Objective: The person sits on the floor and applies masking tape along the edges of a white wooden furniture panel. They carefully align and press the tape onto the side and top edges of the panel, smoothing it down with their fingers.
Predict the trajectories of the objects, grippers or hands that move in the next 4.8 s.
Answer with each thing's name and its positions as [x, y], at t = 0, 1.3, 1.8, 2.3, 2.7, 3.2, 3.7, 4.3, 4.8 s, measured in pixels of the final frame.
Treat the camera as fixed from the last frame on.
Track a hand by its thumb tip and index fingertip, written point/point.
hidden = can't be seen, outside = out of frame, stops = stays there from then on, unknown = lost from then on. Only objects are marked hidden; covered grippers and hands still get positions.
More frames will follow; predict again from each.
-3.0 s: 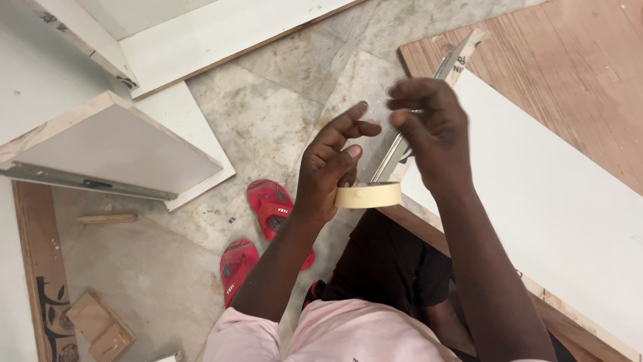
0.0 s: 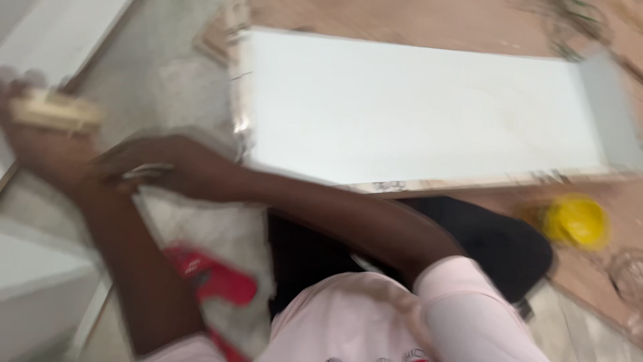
roll of cream masking tape: [55, 112] [126, 243] [143, 257] [142, 252] [136, 247] [125, 237] [164, 258] [178, 243] [182, 246]
left hand: outside [50, 266]/[95, 198] [49, 249]/[129, 197] [192, 244]/[92, 223] [180, 246]/[106, 223] [151, 243]/[92, 219] [182, 257]/[161, 217] [195, 252]/[168, 218] [193, 252]/[174, 224]
right hand: [132, 187]/[112, 173] [143, 199]/[122, 196] [146, 241]/[135, 237] [132, 225]/[124, 219] [140, 215]/[139, 209] [146, 198]/[146, 190] [181, 208]/[181, 200] [218, 197]/[206, 196] [241, 190]/[237, 185]

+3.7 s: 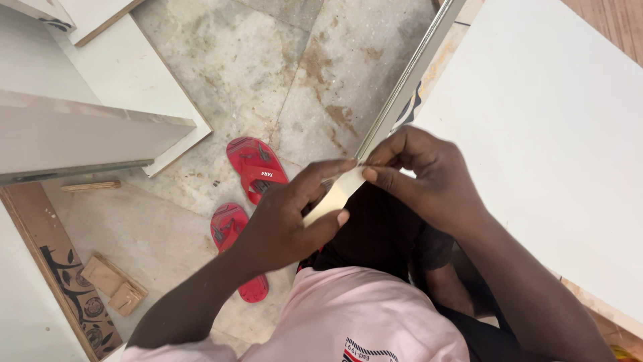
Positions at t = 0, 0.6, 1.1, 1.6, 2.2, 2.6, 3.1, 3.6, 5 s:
roll of cream masking tape: [323, 204] [326, 183] [325, 187] [334, 204] [336, 203] [323, 193] [340, 210] [346, 222] [342, 213]
left hand: [341, 220]/[348, 162] [334, 205]/[333, 151] [331, 201]/[330, 157] [350, 218]/[344, 176] [359, 221]/[368, 177] [353, 220]/[368, 188] [351, 230]/[353, 185] [360, 237]/[349, 187] [353, 222]/[353, 183]
right hand: [371, 171]/[377, 163] [399, 180]/[385, 165] [418, 186]/[415, 176] [391, 203]/[391, 169] [391, 201]/[396, 179] [393, 197]/[396, 176] [366, 244]/[381, 196] [383, 209]/[384, 197] [380, 193]/[397, 152]

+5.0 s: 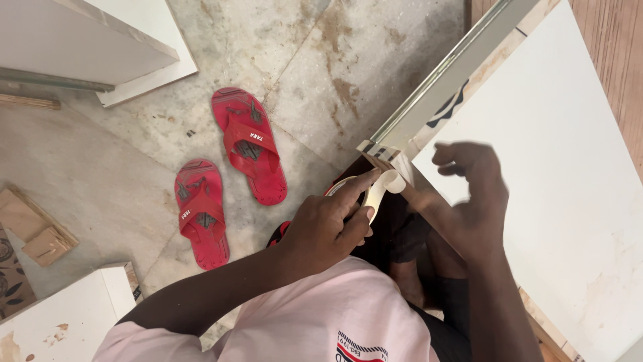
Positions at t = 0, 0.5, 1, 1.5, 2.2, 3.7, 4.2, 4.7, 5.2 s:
roll of cream masking tape: [357, 199] [355, 205] [352, 195] [353, 192] [354, 191] [364, 202] [369, 204] [365, 196] [361, 196]
left hand: [368, 212]/[375, 171] [369, 217]/[378, 174] [371, 204]/[377, 173] [371, 200]/[376, 173] [369, 200]/[375, 172] [381, 194]/[384, 183] [382, 196]/[387, 185] [378, 190]/[382, 182] [376, 186]/[375, 182]
right hand: [412, 188]/[439, 150] [423, 165]/[424, 160] [422, 149]/[426, 145] [418, 149]/[428, 145] [431, 157]/[418, 146] [430, 162]/[422, 153] [441, 155]/[422, 129] [418, 169]/[407, 155] [402, 171]/[409, 161]

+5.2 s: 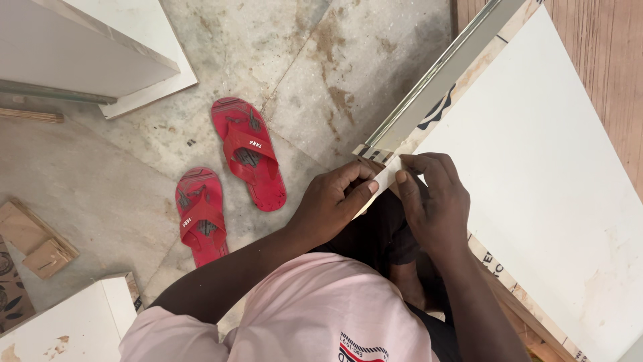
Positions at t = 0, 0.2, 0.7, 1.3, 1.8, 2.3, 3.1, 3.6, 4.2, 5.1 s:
roll of cream masking tape: [362, 195] [361, 191] [358, 191] [359, 189] [357, 191] [341, 197] [319, 174] [370, 133] [383, 146] [353, 149]
left hand: [376, 185]/[375, 181] [376, 180]/[374, 179] [376, 173]/[371, 164] [372, 165]/[368, 163] [372, 173]/[365, 172] [353, 192]/[347, 188] [331, 184]/[303, 135] [391, 183]/[398, 148] [400, 176]/[390, 164] [357, 165]/[364, 136]
right hand: [400, 170]/[407, 161] [403, 167]/[406, 161] [388, 170]/[406, 158] [378, 162]/[406, 161] [380, 162]/[405, 164] [381, 160]/[414, 160] [414, 148]/[449, 123] [407, 157]/[449, 127] [421, 168]/[452, 132] [490, 199]/[489, 207]

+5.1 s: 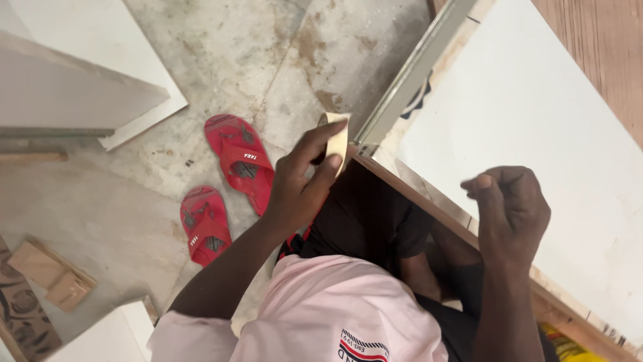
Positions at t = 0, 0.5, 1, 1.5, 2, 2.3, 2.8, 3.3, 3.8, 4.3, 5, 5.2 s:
roll of cream masking tape: [335, 144] [379, 229] [395, 223] [388, 231] [393, 230] [398, 235] [411, 239] [427, 249] [437, 244] [450, 264] [436, 257] [439, 244]
left hand: [340, 158]/[343, 130] [382, 230]/[389, 211] [403, 234]/[407, 220] [397, 242]/[404, 227] [401, 239]/[405, 228] [383, 238]/[402, 219] [395, 257]/[413, 213] [411, 272]/[430, 223] [422, 252]/[438, 220] [437, 243]/[455, 184] [474, 209]/[459, 200] [487, 209]/[488, 201]
right hand: [478, 174]/[480, 182] [465, 216]/[481, 195] [456, 229]/[467, 213] [447, 238]/[434, 204] [460, 238]/[440, 218] [501, 251]/[512, 241] [453, 268]/[452, 253] [443, 275]/[470, 262] [413, 270]/[458, 257] [437, 282]/[480, 282] [427, 278]/[464, 276] [428, 266]/[467, 266]

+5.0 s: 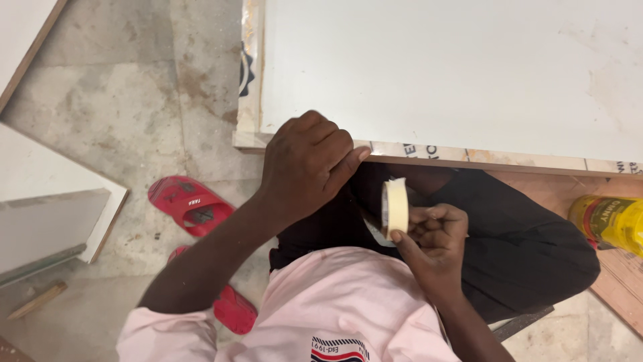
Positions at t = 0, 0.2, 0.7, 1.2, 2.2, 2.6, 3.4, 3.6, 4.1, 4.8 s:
roll of cream masking tape: [395, 209] [379, 199] [352, 201] [353, 200] [342, 193] [341, 195] [340, 188] [340, 187] [343, 184] [339, 191]
left hand: [365, 156]/[343, 156] [364, 151]/[356, 144] [360, 170]/[346, 164] [378, 138]/[361, 130] [375, 121]/[361, 122] [374, 119]/[359, 121] [367, 122]/[353, 121] [363, 131]/[351, 129] [362, 138]/[359, 136] [339, 151]/[349, 134]
right hand: [398, 235]/[431, 212] [382, 225]/[415, 205] [357, 218]/[386, 198] [357, 169]/[356, 168] [357, 161]/[347, 167] [357, 162]/[344, 167] [353, 161]/[341, 165] [351, 160]/[341, 168] [351, 161]/[340, 169] [354, 165]/[343, 170]

